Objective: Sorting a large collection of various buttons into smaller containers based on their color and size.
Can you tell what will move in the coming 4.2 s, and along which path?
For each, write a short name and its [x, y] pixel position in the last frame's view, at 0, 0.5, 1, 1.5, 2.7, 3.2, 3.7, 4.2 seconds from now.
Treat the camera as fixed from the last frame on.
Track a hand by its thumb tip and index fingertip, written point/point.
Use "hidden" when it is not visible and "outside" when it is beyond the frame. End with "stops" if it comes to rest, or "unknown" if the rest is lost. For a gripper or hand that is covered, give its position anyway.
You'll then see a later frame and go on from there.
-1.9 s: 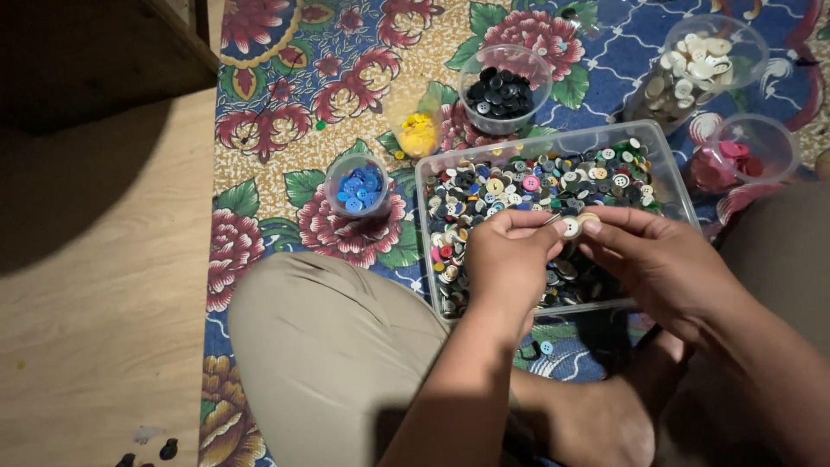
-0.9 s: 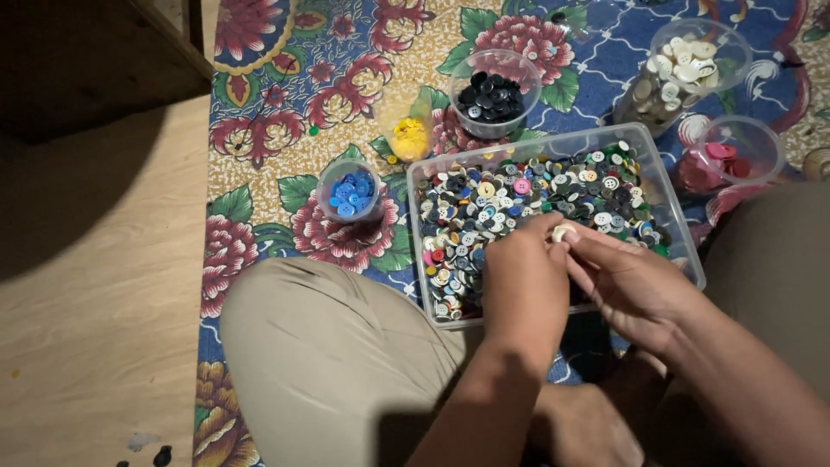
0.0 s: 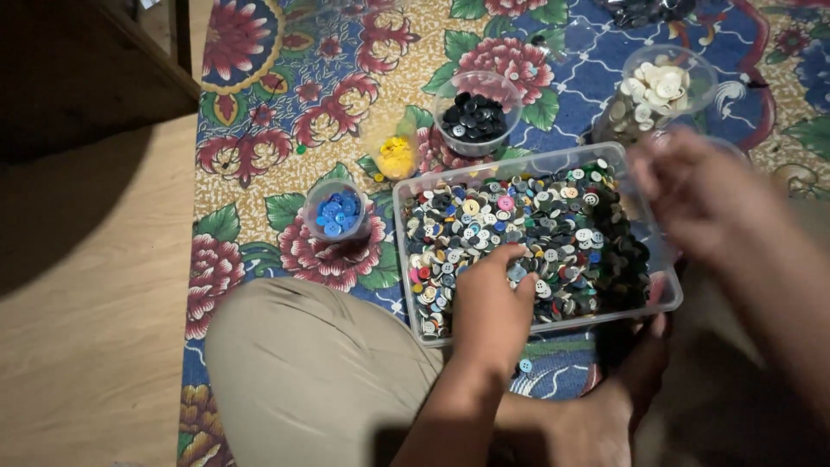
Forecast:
left hand: [527, 281]/[520, 250] [512, 286]/[509, 269] [509, 311]/[503, 327] [515, 316]/[499, 316] [516, 318]/[498, 318] [483, 296]/[476, 275] [502, 284]/[444, 239] [494, 257]/[450, 242]
right hand: [667, 148]/[671, 130] [531, 271]/[518, 232] [553, 320]/[529, 330] [565, 301]/[542, 297] [568, 322]/[520, 296] [556, 287]/[521, 256] [545, 321]/[513, 295] [564, 317]/[534, 295]

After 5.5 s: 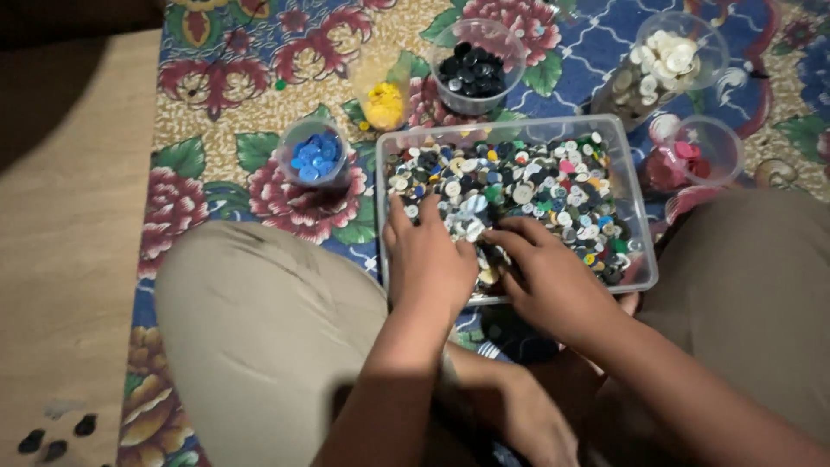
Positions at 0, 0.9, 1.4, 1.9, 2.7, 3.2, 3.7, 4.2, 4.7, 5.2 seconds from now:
white button: hidden hidden hidden [482, 237] [535, 228] hidden hidden hidden hidden hidden
left hand: [458, 241]/[432, 198] [378, 189]/[380, 175] [410, 205]/[400, 196] [486, 248]/[477, 242] [514, 252]/[489, 233] [502, 267]/[476, 256] [494, 264]/[475, 250] [484, 295]/[476, 294] [410, 218]/[416, 202] [392, 256]/[404, 251]
right hand: [504, 271]/[486, 235] [513, 274]/[483, 256] [494, 276]/[470, 261] [489, 251]/[482, 232] [550, 220]/[537, 221] [723, 71]/[702, 74] [551, 238]/[540, 201] [519, 285]/[493, 290] [539, 240]/[504, 218] [486, 279]/[452, 256]

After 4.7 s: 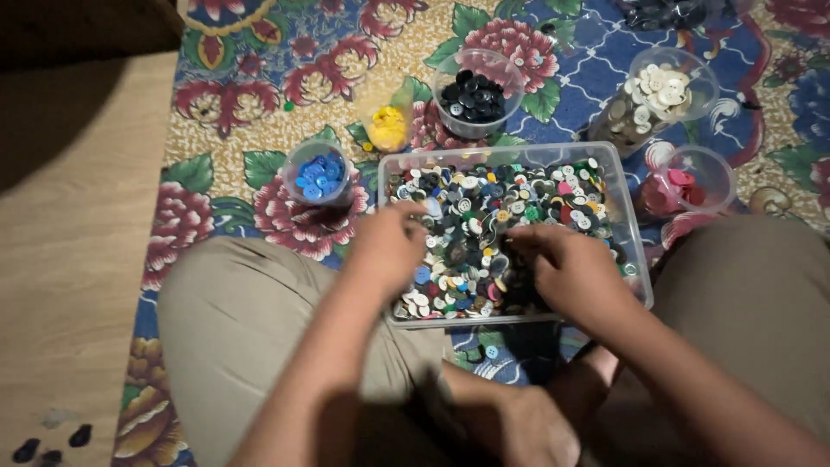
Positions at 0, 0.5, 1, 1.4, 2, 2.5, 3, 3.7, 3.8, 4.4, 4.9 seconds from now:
small bunch of white buttons: hidden hidden hidden hidden hidden hidden [476, 269] [491, 285] [502, 288] [576, 231] hidden
left hand: [419, 237]/[426, 222] [401, 273]/[412, 269] [401, 276]/[408, 279] [394, 274]/[405, 278] [396, 258]/[400, 256] [394, 261]/[398, 252] [407, 255]/[420, 257] [481, 285]/[482, 279] [494, 284]/[498, 277] [479, 297]/[478, 281] [476, 289]/[480, 274]
right hand: [544, 262]/[510, 240] [491, 298]/[459, 275] [428, 311]/[427, 297] [447, 301]/[444, 297] [425, 307]/[415, 298] [440, 298]/[438, 290] [479, 273]/[477, 264] [499, 291]/[475, 267] [508, 290]/[483, 265] [581, 248]/[572, 210] [698, 116]/[672, 118]

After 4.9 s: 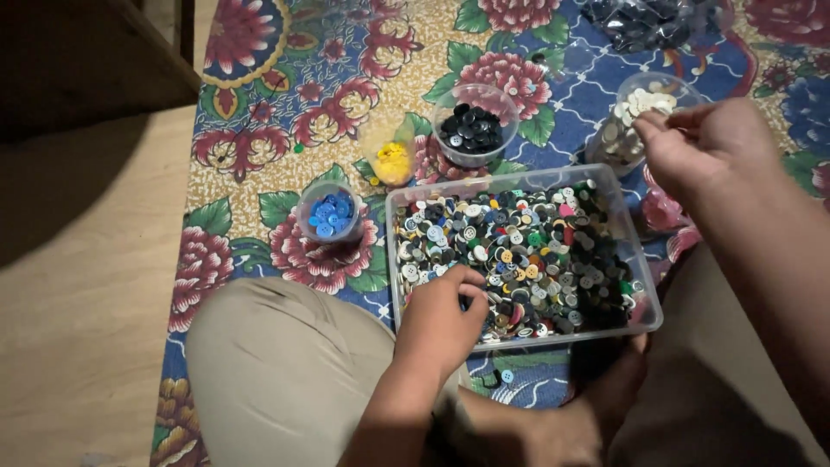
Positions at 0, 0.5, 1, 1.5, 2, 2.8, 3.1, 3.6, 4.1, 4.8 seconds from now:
cream-white button: hidden hidden hidden hidden hidden [532, 263] [499, 286] [532, 264] [549, 246] hidden
left hand: [476, 301]/[480, 286] [474, 301]/[476, 305] [476, 312]/[473, 311] [453, 294]/[459, 272] [449, 299]/[457, 289] [477, 297]/[475, 299] [479, 286]/[483, 292] [518, 265]/[524, 263] [517, 271]/[511, 261] [501, 318]/[496, 301]
right hand: [685, 118]/[660, 122] [548, 238]/[527, 256] [514, 303]/[485, 303] [548, 263]/[516, 256] [508, 278]/[507, 275] [536, 266]/[532, 272] [512, 293]/[506, 296] [527, 280]/[525, 277] [560, 251]/[550, 248] [625, 221]/[610, 196]

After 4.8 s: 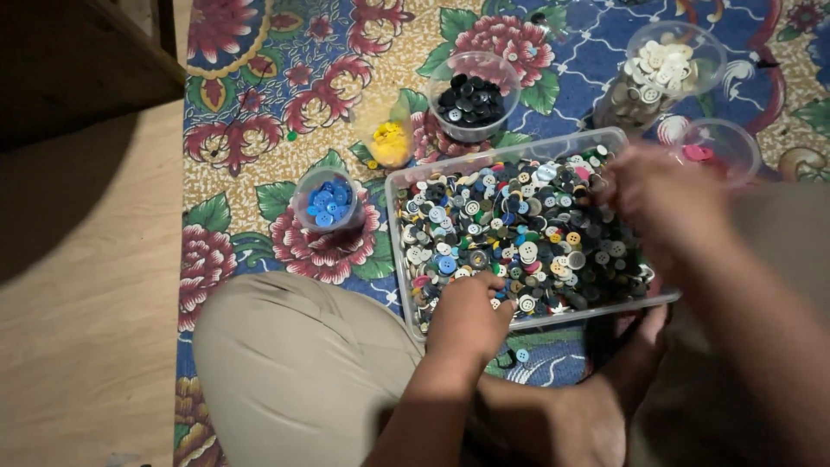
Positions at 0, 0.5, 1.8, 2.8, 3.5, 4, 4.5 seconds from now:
round white button: hidden hidden hidden hidden hidden [483, 266] [483, 284]
left hand: [505, 309]/[499, 290] [466, 269]/[472, 254] [490, 261]/[481, 228] [416, 270]/[415, 246] [412, 277]/[418, 261] [426, 295]/[432, 283] [413, 285]/[422, 289]
right hand: [631, 198]/[614, 172] [516, 240]/[507, 224] [530, 289]/[517, 271] [544, 290]/[538, 276] [458, 253]/[453, 250] [491, 273]/[489, 263] [491, 292]/[483, 276]

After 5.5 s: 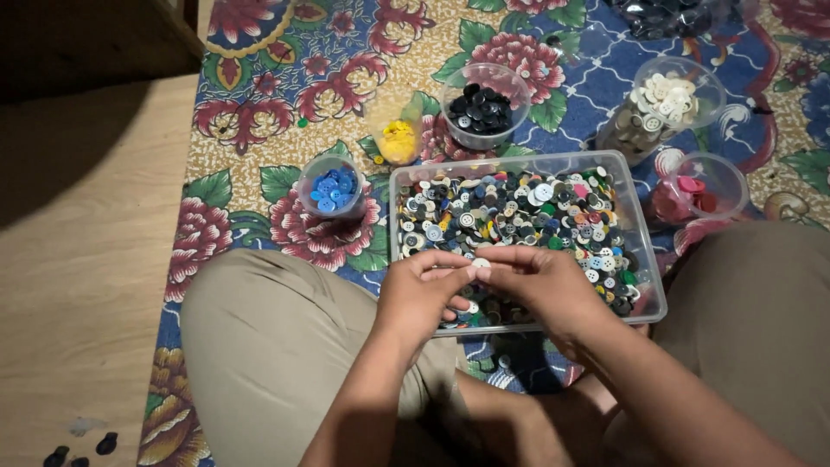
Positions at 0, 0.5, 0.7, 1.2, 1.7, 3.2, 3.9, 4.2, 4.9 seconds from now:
round white button: [481, 266] [552, 223] [621, 157] hidden hidden hidden hidden hidden hidden
left hand: [470, 277]/[467, 267] [480, 295]/[475, 272] [473, 296]/[472, 280] [464, 286]/[469, 275] [475, 276]/[460, 269] [455, 296]/[474, 276] [453, 300]/[472, 292] [481, 287]/[485, 280] [463, 268]/[474, 251]
right hand: [480, 277]/[482, 254] [569, 222]/[565, 209] [637, 158]/[630, 160] [623, 181]/[612, 176] [532, 285]/[506, 283] [532, 249]/[506, 239] [500, 263]/[503, 259] [559, 239]/[567, 237] [532, 274]/[527, 262]

